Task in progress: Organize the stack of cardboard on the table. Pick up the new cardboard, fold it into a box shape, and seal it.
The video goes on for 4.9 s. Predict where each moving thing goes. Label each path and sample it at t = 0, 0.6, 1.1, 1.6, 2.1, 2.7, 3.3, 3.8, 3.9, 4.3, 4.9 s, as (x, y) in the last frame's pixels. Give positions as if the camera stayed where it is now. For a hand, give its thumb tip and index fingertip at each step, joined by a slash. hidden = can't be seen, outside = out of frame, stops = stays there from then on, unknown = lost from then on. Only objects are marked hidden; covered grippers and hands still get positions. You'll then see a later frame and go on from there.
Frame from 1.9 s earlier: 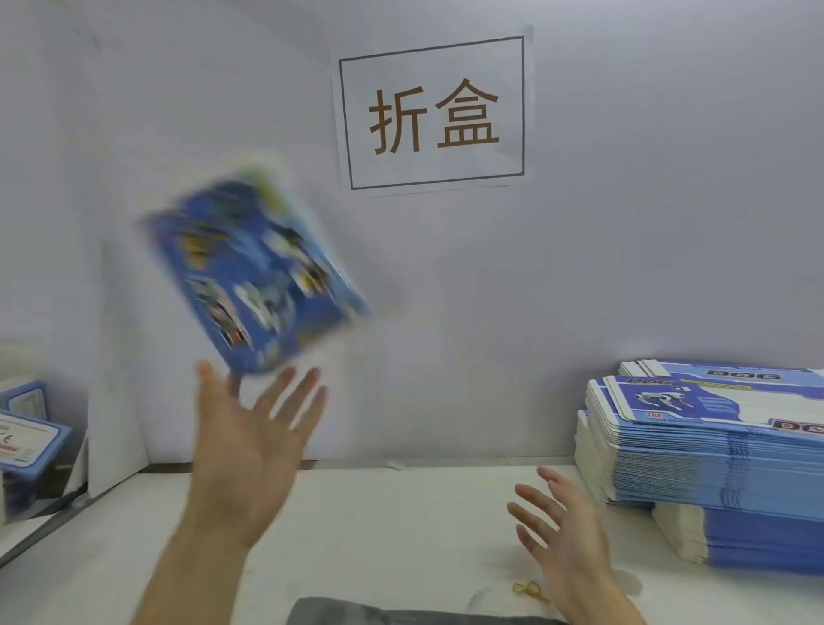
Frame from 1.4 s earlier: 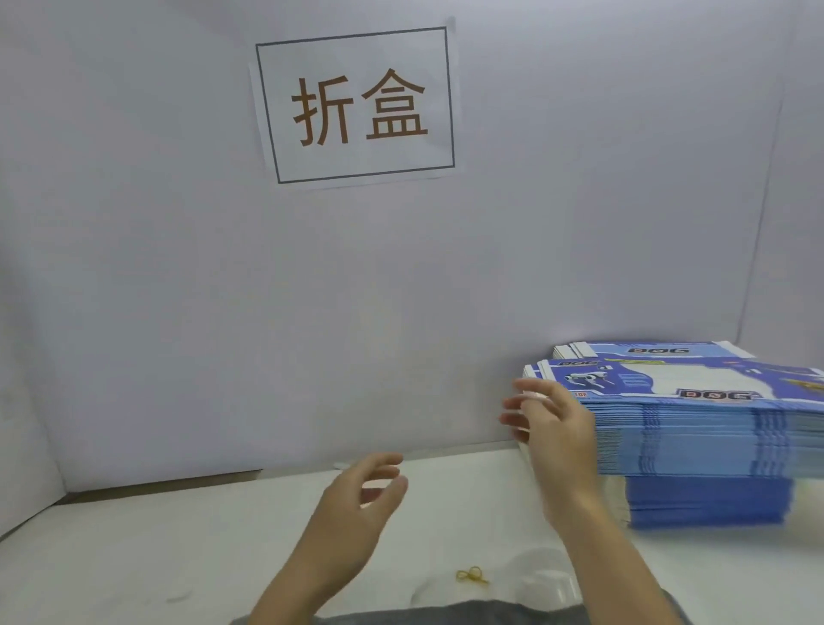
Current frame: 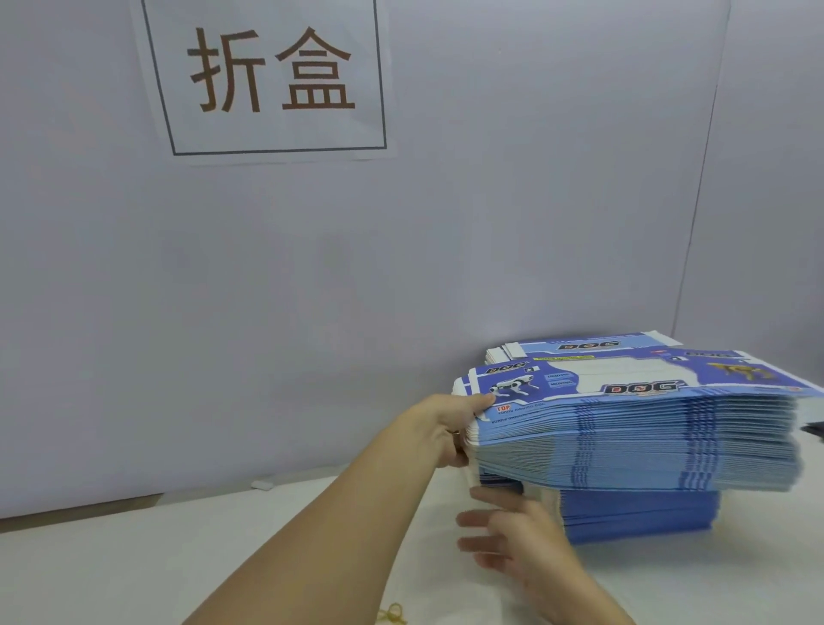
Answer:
stack of flat blue cardboard blanks: (631, 423) (427, 458) (254, 550) (207, 552) (218, 526) outside stops
blue toy dog cardboard box: hidden hidden hidden hidden (261, 473) (245, 459) (177, 380) (235, 424) (233, 425) (205, 474) (231, 515)
left hand: (497, 405)/(490, 420) (287, 454)/(292, 467) (155, 525)/(162, 564) (285, 608)/(247, 445) (256, 543)/(276, 463) (247, 463)/(268, 459) (6, 358)/(58, 383) (183, 417)/(175, 376) (204, 420)/(175, 383) (176, 381)/(79, 285) (286, 454)/(228, 396)
right hand: (483, 532)/(458, 502) (529, 486)/(468, 469) (433, 467)/(410, 513) (374, 502)/(411, 445) (335, 490)/(321, 463) (329, 444)/(323, 435) (329, 389)/(338, 346) (311, 396)/(327, 337) (286, 395)/(305, 347) (310, 398)/(276, 405) (247, 401)/(215, 365)

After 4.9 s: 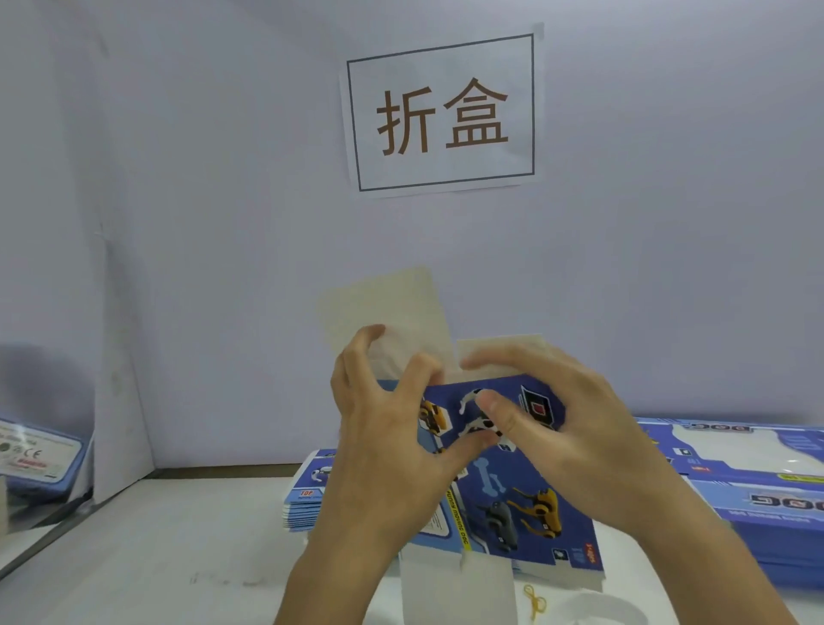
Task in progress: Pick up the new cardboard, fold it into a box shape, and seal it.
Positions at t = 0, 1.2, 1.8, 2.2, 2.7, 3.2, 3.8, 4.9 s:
blue toy dog cardboard box: (476, 477) (496, 471) (484, 481) (483, 465) (458, 481) (456, 489) (468, 501) (473, 495)
left hand: (510, 436)/(461, 386) (524, 477)/(433, 390) (460, 428)/(449, 392) (489, 436)/(433, 375) (447, 405)/(364, 333) (454, 401)/(410, 340) (395, 383)/(406, 399) (420, 409)/(432, 384)
right hand: (485, 390)/(462, 360) (543, 350)/(502, 341) (510, 416)/(527, 313) (511, 387)/(550, 328) (471, 412)/(520, 326) (476, 408)/(489, 372) (494, 373)/(477, 389) (522, 397)/(487, 384)

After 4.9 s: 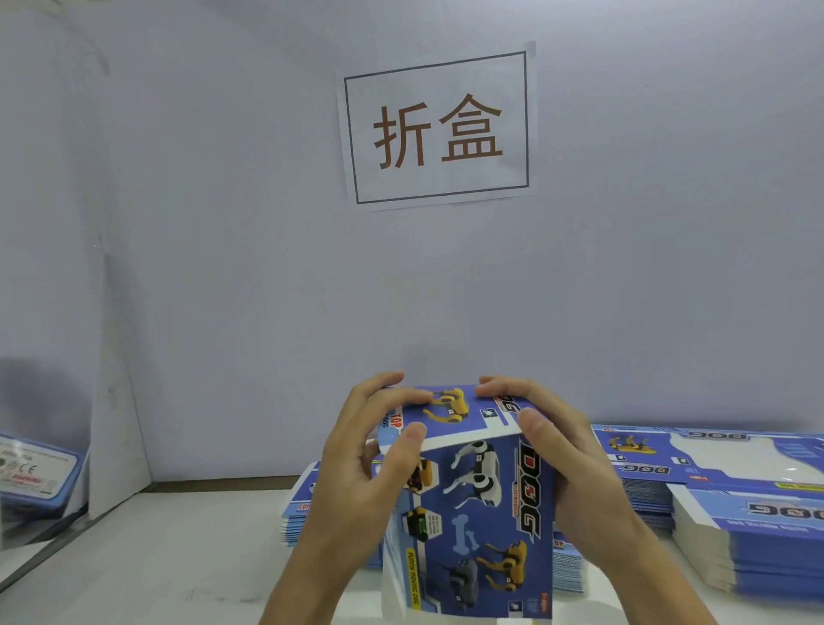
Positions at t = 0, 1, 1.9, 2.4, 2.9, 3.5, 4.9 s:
blue toy dog cardboard box: (470, 509) (474, 508) (484, 511) (464, 511) (454, 504) (364, 404) (450, 546)
left hand: (416, 423)/(429, 397) (428, 408)/(431, 387) (467, 426)/(484, 417) (451, 441)/(461, 421) (416, 414)/(420, 383) (277, 418)/(285, 444) (427, 455)/(409, 448)
right hand: (518, 411)/(484, 397) (520, 400)/(504, 389) (529, 431)/(514, 410) (484, 439)/(473, 427) (500, 392)/(493, 349) (493, 408)/(479, 455) (497, 424)/(465, 409)

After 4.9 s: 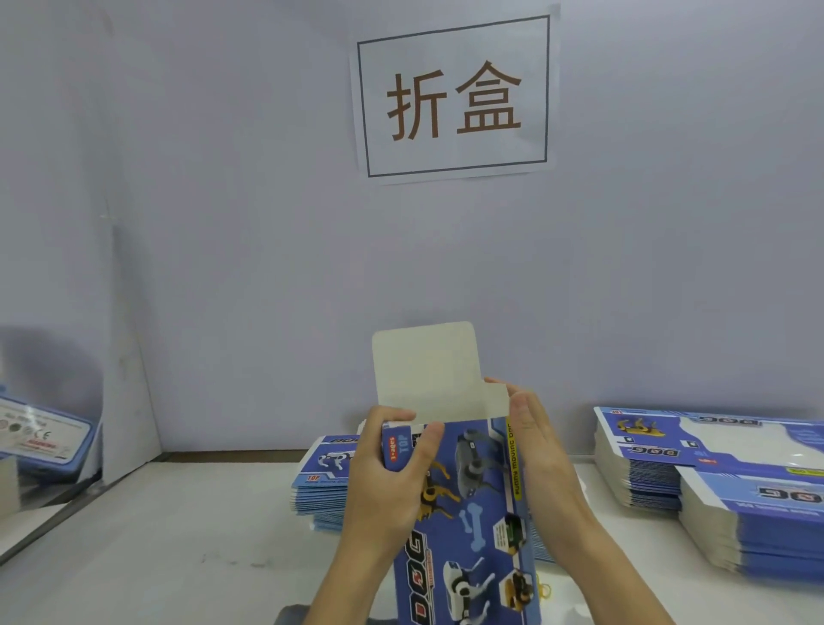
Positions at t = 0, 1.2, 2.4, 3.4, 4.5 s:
blue toy dog cardboard box: (461, 518) (483, 500) (456, 518) stops
left hand: (439, 428)/(421, 422) (518, 473)/(506, 410) (442, 421)/(427, 394) (420, 420)/(421, 423) (411, 426)/(416, 421)
right hand: (511, 400)/(477, 385) (563, 451)/(577, 474) (517, 382)/(472, 384) (485, 434)/(470, 427) (490, 410)/(478, 422)

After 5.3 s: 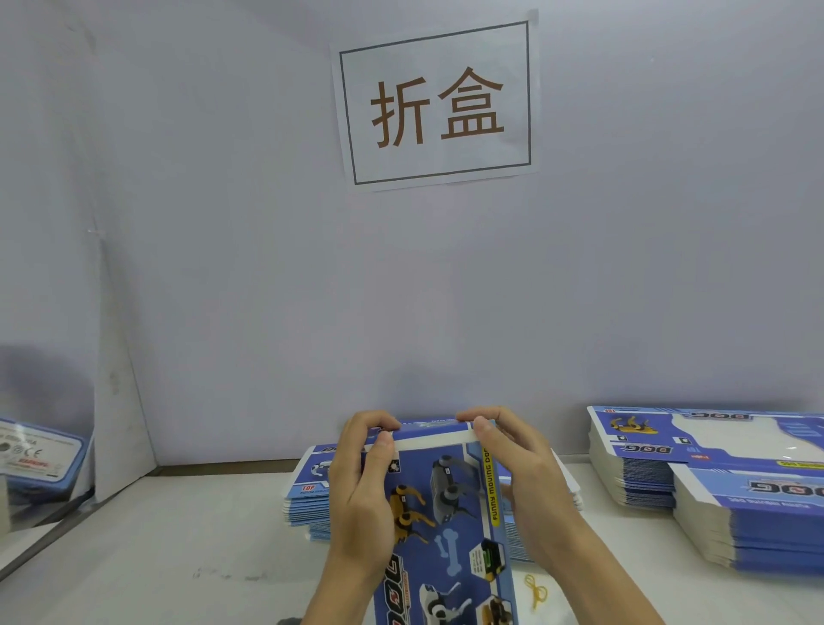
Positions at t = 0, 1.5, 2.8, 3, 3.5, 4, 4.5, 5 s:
blue toy dog cardboard box: (440, 528) (443, 531) (517, 549) (527, 548) (522, 554) (527, 553) (519, 548) (593, 448)
left hand: (392, 421)/(400, 431) (422, 439)/(424, 433) (461, 509)/(472, 431) (457, 499)/(469, 426) (465, 526)/(488, 423) (431, 487)/(488, 458) (356, 388)/(373, 398) (473, 520)/(474, 453)
right hand: (477, 417)/(460, 424) (469, 442)/(462, 437) (476, 515)/(455, 364) (480, 517)/(459, 366) (482, 529)/(454, 376) (487, 524)/(459, 382) (514, 502)/(491, 355) (677, 364)/(606, 354)

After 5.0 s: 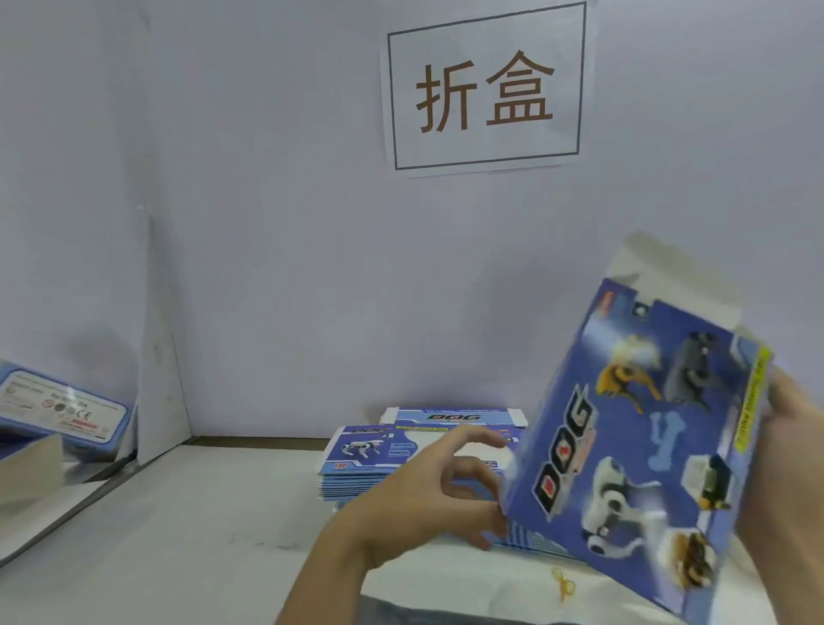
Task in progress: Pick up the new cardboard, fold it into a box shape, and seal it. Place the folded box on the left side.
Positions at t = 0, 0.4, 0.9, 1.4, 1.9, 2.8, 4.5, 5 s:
blue toy dog cardboard box: (644, 445) (588, 445) (285, 300) (100, 422) stops
blue toy dog cardboard box: hidden hidden (465, 447) (460, 448) (463, 391) (531, 402) (569, 375) (521, 443)
left hand: (511, 508)/(513, 442) (523, 482)/(517, 424) (262, 364)/(290, 357) (425, 477)/(421, 434) (383, 421)/(393, 430) (471, 380)/(446, 354) (556, 391)/(526, 326) (505, 372)/(439, 306)
right hand: (734, 365)/(653, 352) (663, 368)/(621, 360) (668, 436)/(642, 413) (581, 455)/(560, 436) (641, 428)/(659, 399) (585, 375)/(579, 328) (578, 346)/(609, 311) (542, 365)/(592, 279)

